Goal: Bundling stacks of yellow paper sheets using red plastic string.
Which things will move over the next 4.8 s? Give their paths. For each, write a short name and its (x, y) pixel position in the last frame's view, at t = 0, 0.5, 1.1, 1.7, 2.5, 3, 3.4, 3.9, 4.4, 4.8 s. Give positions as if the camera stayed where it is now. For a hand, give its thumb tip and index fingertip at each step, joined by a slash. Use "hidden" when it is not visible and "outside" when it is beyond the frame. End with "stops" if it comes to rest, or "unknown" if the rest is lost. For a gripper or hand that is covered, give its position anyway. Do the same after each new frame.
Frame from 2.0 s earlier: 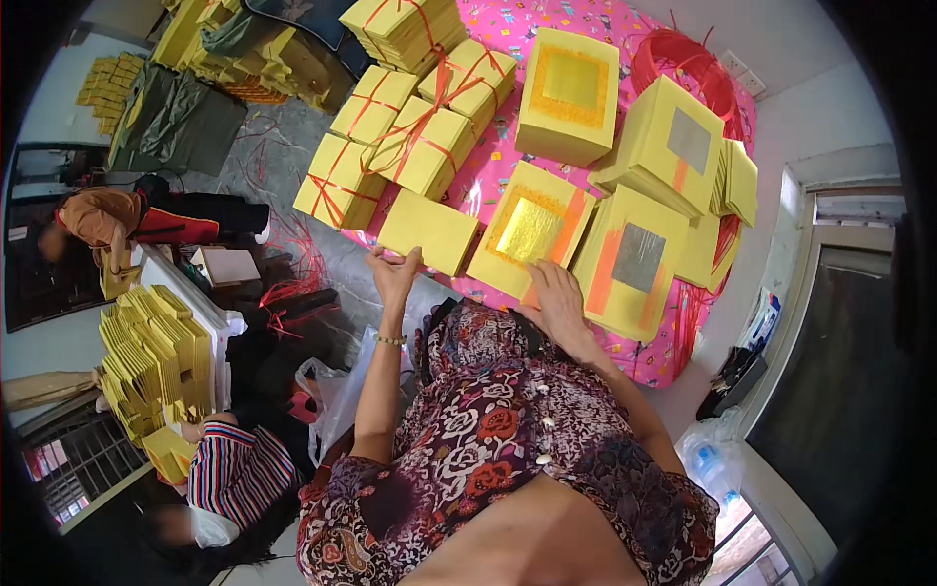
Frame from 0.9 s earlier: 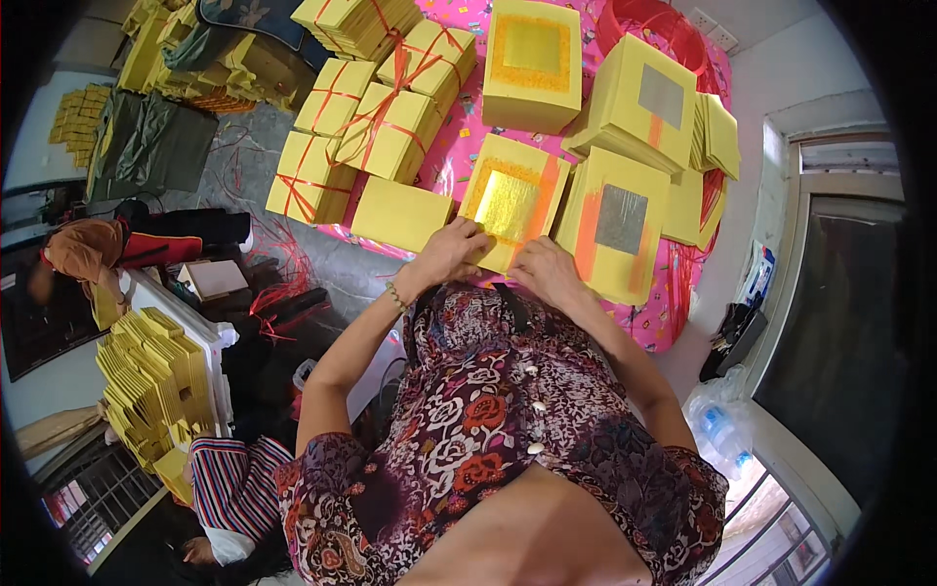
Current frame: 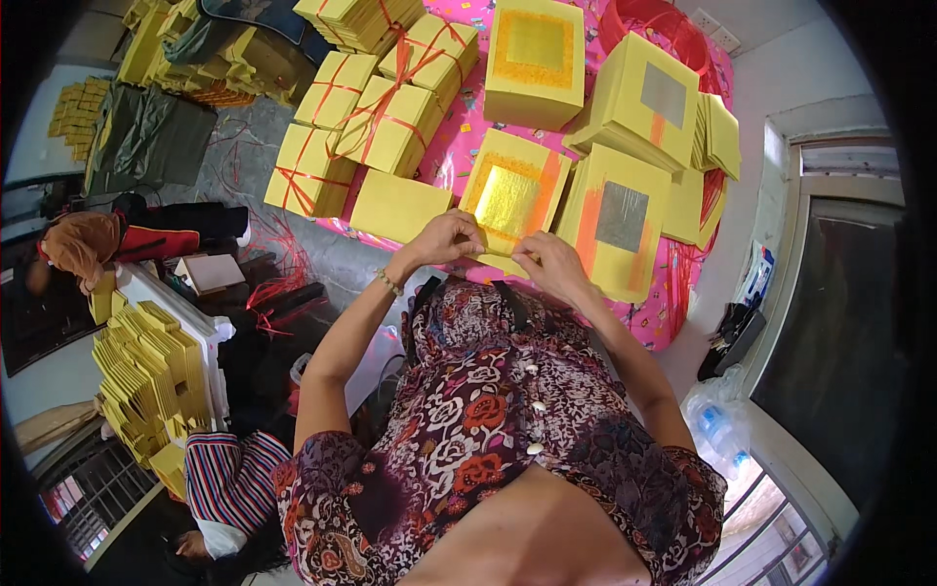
yellow paper sheet with gold foil: (512, 198) (513, 198) (514, 189) (516, 174) stops
left hand: (480, 254)/(478, 248) (479, 252)/(477, 247) (492, 244)/(497, 216) (525, 226)/(537, 185) (525, 230)/(532, 189) (524, 233)/(526, 193) unknown
right hand: (519, 258)/(523, 255) (518, 257)/(523, 254) (523, 223)/(530, 221) (543, 156)/(549, 146) (518, 158)/(518, 144) stops

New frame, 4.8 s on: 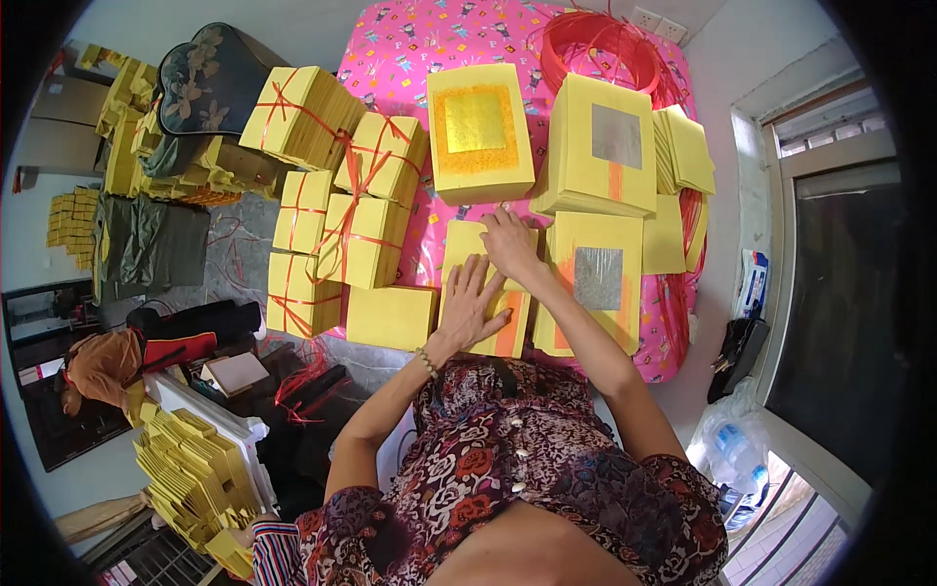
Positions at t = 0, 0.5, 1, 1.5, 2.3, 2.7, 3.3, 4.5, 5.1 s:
yellow paper sheet with gold foil: (488, 255) (488, 256) (492, 254) (492, 254) (492, 240) (455, 269) (395, 307) hidden hidden
stack of folded yellow paper: (391, 316) (391, 316) (391, 316) (391, 316) (391, 316) (391, 316) (391, 316) (400, 307) (376, 341)
left hand: (507, 312)/(501, 270) (504, 320)/(498, 276) (497, 331)/(493, 271) (484, 339)/(487, 270) (493, 272)/(493, 278) (456, 291)/(452, 293) (395, 326)/(387, 323) (401, 311)/(407, 312) (400, 351)/(365, 339)
right hand: (484, 238)/(485, 221) (498, 266)/(496, 232) (496, 328)/(505, 275) unknown

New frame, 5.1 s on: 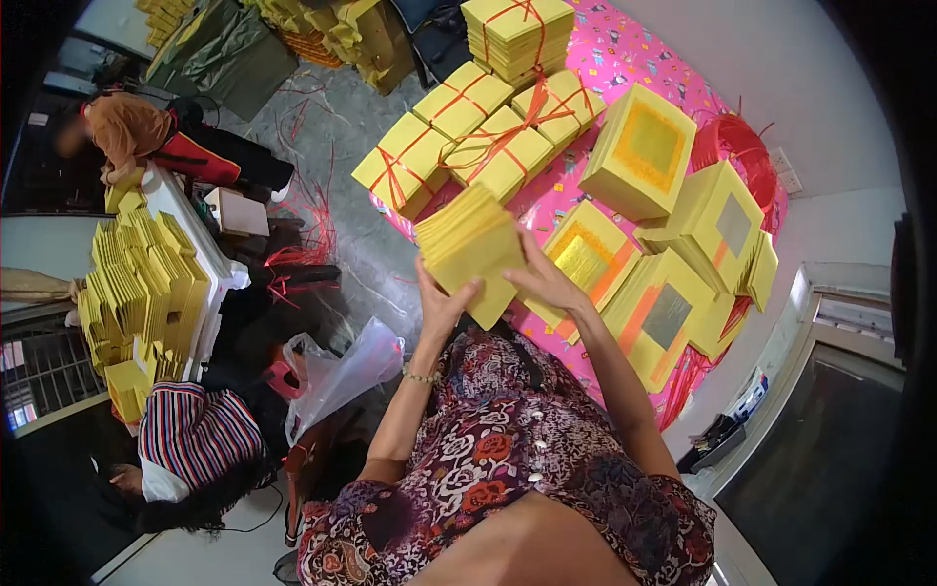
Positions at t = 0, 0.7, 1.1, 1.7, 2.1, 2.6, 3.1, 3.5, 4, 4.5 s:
stack of folded yellow paper: (471, 252) (594, 268) (596, 267) (591, 275) (599, 277) (593, 274) (587, 271) (576, 265) (592, 289) (590, 307)
left hand: (477, 277)/(441, 246) (566, 295)/(565, 233) (566, 302)/(565, 236) (568, 313)/(565, 238) (569, 311)/(566, 247) (564, 299)/(561, 233) (562, 293)/(548, 218) (543, 280)/(538, 225) (561, 279)/(557, 236) (564, 297)/(563, 266)
right hand: (503, 277)/(510, 221) (578, 297)/(632, 246) (609, 263)/(646, 224) (601, 260)/(623, 222) (632, 262)/(639, 236) (640, 264)/(611, 242) (631, 256)/(601, 236) (621, 253)/(587, 229) (593, 286)/(610, 242) (691, 321)/(690, 311)

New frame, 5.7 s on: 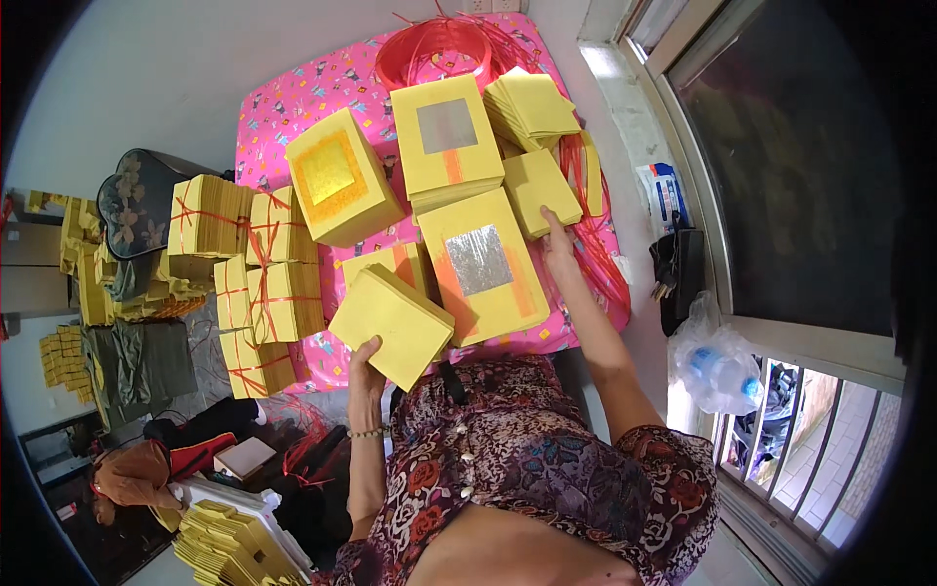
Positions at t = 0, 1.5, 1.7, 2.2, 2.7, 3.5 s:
stack of folded yellow paper: hidden (372, 339) (383, 331) (421, 321) (455, 322) (449, 320)
stack of folded yellow paper: (540, 190) (485, 279) (508, 285) (489, 332) stops
right hand: (543, 207)/(552, 208) (484, 251)/(489, 231) (486, 254)/(493, 246) (515, 182)/(504, 177) (503, 233)/(505, 213) (495, 240)/(500, 213)

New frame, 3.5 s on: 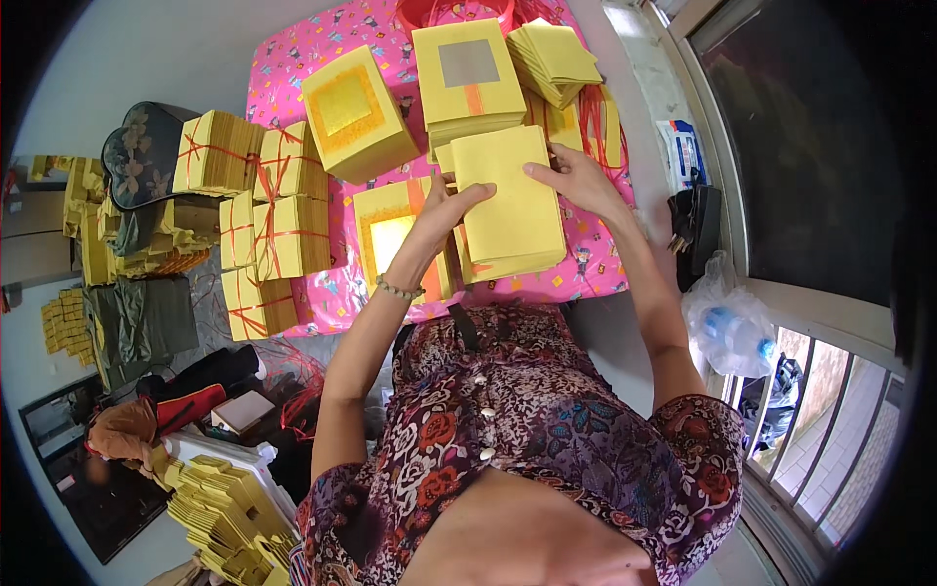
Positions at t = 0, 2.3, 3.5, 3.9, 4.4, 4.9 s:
red plastic string: hidden hidden (594, 194) (593, 205) (576, 319) (574, 277)
left hand: (491, 184)/(466, 174) (440, 189)/(464, 179) unknown

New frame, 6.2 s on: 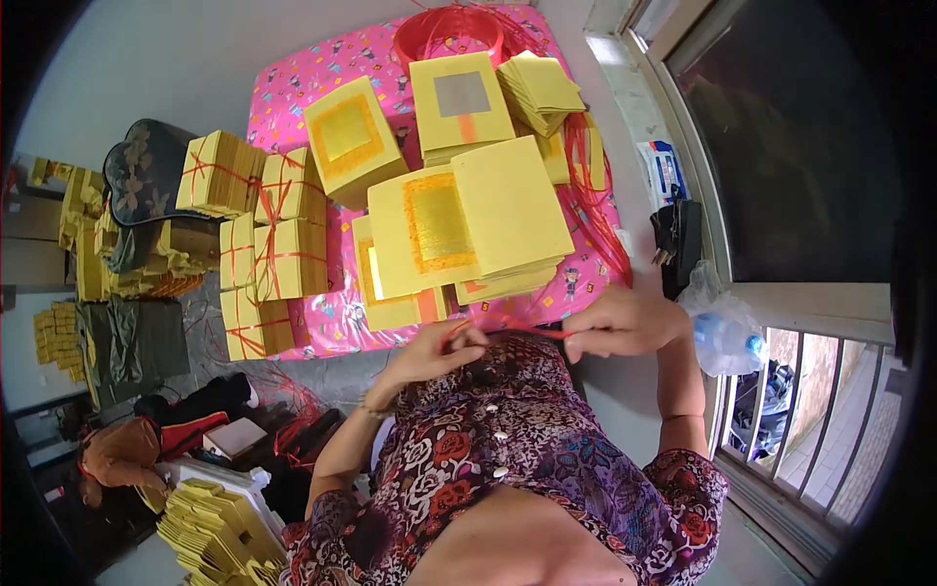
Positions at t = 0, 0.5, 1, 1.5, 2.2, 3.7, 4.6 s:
yellow paper sheet with gold foil: (466, 220) (458, 214) (495, 191) hidden hidden hidden hidden
red plastic string: (527, 330) (432, 380) (475, 291) (490, 190) (497, 212) (486, 220) (484, 216)
left hand: (480, 357)/(484, 341) (412, 302)/(413, 267) (461, 209)/(478, 205) (472, 207)/(480, 212) (467, 224)/(468, 214) (424, 239)/(423, 233) (426, 243)/(416, 250)
right hand: (574, 347)/(577, 356) (478, 386)/(497, 370) (498, 303)/(505, 291) (510, 191)/(523, 202) (522, 204)/(552, 211) (554, 227)/(547, 228) (534, 212)/(546, 209)

